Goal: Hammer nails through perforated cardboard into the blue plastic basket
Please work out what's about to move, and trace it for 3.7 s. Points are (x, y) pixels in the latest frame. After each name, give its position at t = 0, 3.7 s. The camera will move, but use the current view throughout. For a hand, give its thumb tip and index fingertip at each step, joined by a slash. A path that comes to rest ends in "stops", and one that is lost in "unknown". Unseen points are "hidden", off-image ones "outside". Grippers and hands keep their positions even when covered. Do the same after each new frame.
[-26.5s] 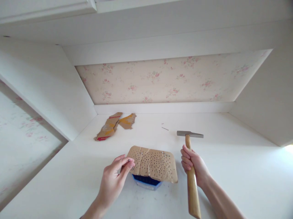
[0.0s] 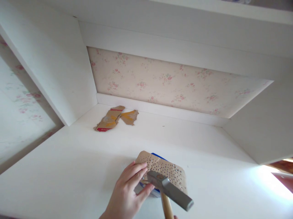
left hand: (148, 181)/(148, 169) (148, 181)/(143, 162)

